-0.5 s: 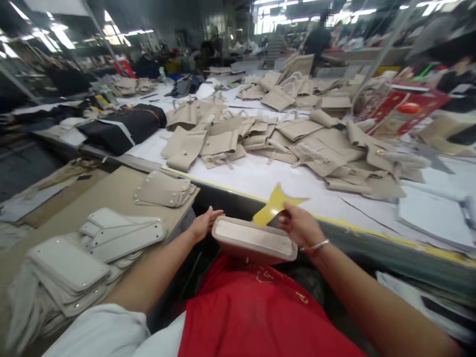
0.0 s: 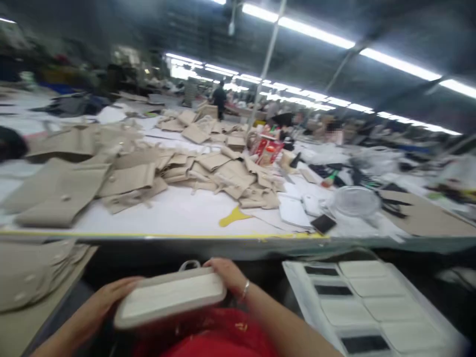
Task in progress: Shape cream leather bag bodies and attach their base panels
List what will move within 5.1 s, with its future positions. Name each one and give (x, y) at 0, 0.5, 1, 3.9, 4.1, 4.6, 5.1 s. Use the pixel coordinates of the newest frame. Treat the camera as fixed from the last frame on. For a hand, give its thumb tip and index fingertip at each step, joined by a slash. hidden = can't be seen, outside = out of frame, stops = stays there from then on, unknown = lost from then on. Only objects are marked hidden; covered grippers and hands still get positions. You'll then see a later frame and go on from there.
cream leather bag body: (171, 302) (175, 287) (169, 308) (46, 334) stops
left hand: (140, 279)/(152, 277) (142, 275)/(153, 273) (140, 318)/(156, 268) outside outside unknown
right hand: (216, 258)/(211, 266) (218, 260)/(211, 266) (217, 302)/(212, 267) (18, 333)/(62, 293) outside (23, 341)/(29, 328) unknown

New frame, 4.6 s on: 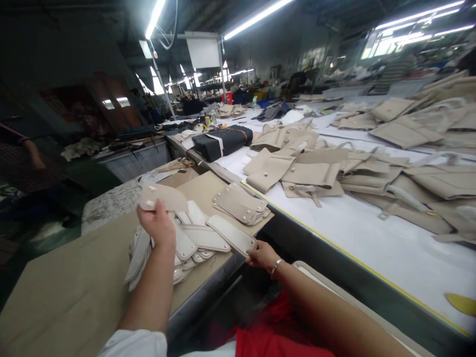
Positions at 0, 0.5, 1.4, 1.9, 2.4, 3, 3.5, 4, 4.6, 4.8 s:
cream leather bag body: (331, 285) (331, 285) outside outside outside outside outside outside outside (404, 353)
studded cream base panel: (233, 233) (231, 222) (370, 332) (363, 326) (368, 329) (370, 329) (372, 330) (367, 328) stops
studded cream base panel: (232, 236) (229, 233) (225, 227) stops

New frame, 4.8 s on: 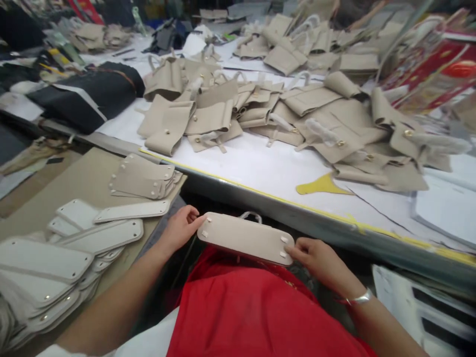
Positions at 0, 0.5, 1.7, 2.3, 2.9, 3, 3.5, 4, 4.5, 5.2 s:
cream leather bag body: (244, 255) (239, 251) (227, 246) (223, 245) (241, 238) (242, 237) (241, 237) (237, 243) (243, 246) (227, 249)
studded cream base panel: (245, 238) (241, 237) (235, 233) (238, 234) (239, 235) (239, 234) (239, 232) (240, 233) (243, 233) (229, 236)
left hand: (208, 217)/(203, 217) (203, 218)/(199, 226) (204, 221)/(197, 227) (203, 221)/(197, 226) (202, 221)/(197, 226) (202, 221)/(197, 225) (203, 219)/(195, 225) (207, 217)/(216, 205) (238, 235)/(240, 218) (221, 230)/(226, 216)
right hand: (286, 246)/(302, 260) (282, 245)/(298, 260) (236, 249)/(241, 219) (221, 243)/(226, 218) (202, 238)/(209, 214) (200, 236)/(208, 213) (203, 238)/(210, 213) (239, 245)/(244, 222) (240, 234)/(246, 224) (243, 245)/(253, 229)

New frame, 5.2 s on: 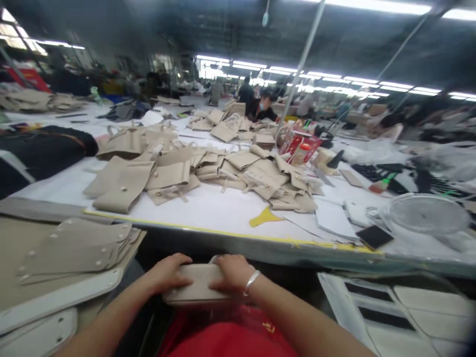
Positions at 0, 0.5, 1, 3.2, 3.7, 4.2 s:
cream leather bag body: (199, 297) (217, 277) (218, 276) (258, 283) (251, 283) (240, 290)
studded cream base panel: (199, 282) (216, 274) (216, 274) (219, 273) (216, 275) (214, 273)
right hand: (214, 286)/(221, 267) (255, 283)/(247, 273) (248, 279)/(246, 261) unknown

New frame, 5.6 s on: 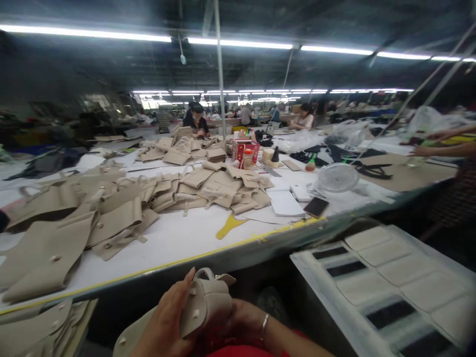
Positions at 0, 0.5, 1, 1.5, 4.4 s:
cream leather bag body: (208, 309) (208, 304) (212, 307) (115, 310) outside
studded cream base panel: (162, 320) (166, 308) (169, 326) (29, 336) outside
white slotted shaping insert: hidden hidden hidden (198, 308) outside
left hand: (193, 328)/(192, 272) (191, 314)/(189, 262) (200, 331)/(204, 278) (94, 323)/(57, 293) (186, 280)/(187, 259)
right hand: (224, 327)/(211, 315) (224, 303)/(221, 303) (230, 313)/(218, 296) (238, 299)/(235, 295) (229, 282)/(225, 282)

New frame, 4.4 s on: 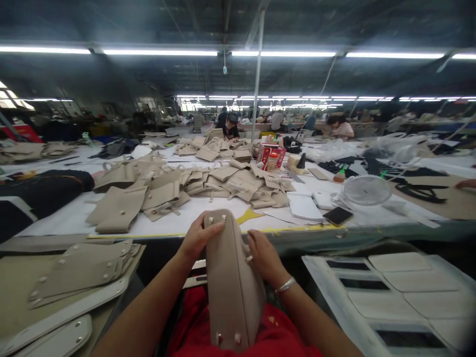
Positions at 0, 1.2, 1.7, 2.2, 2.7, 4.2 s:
cream leather bag body: (245, 288) (237, 271) (233, 270) (232, 269) (216, 271) (230, 271)
studded cream base panel: (225, 280) (236, 270) (232, 266) (225, 269) (222, 269) (233, 270)
left hand: (223, 221)/(222, 215) (230, 238)/(231, 242) (228, 234)/(227, 244) (221, 254)/(220, 265) (224, 264)/(228, 266) (238, 291)/(243, 293)
right hand: (248, 239)/(243, 240) (240, 235)/(235, 246) (232, 248)/(229, 248) (228, 260)/(224, 263) (224, 258)/(222, 264) (232, 240)/(244, 249)

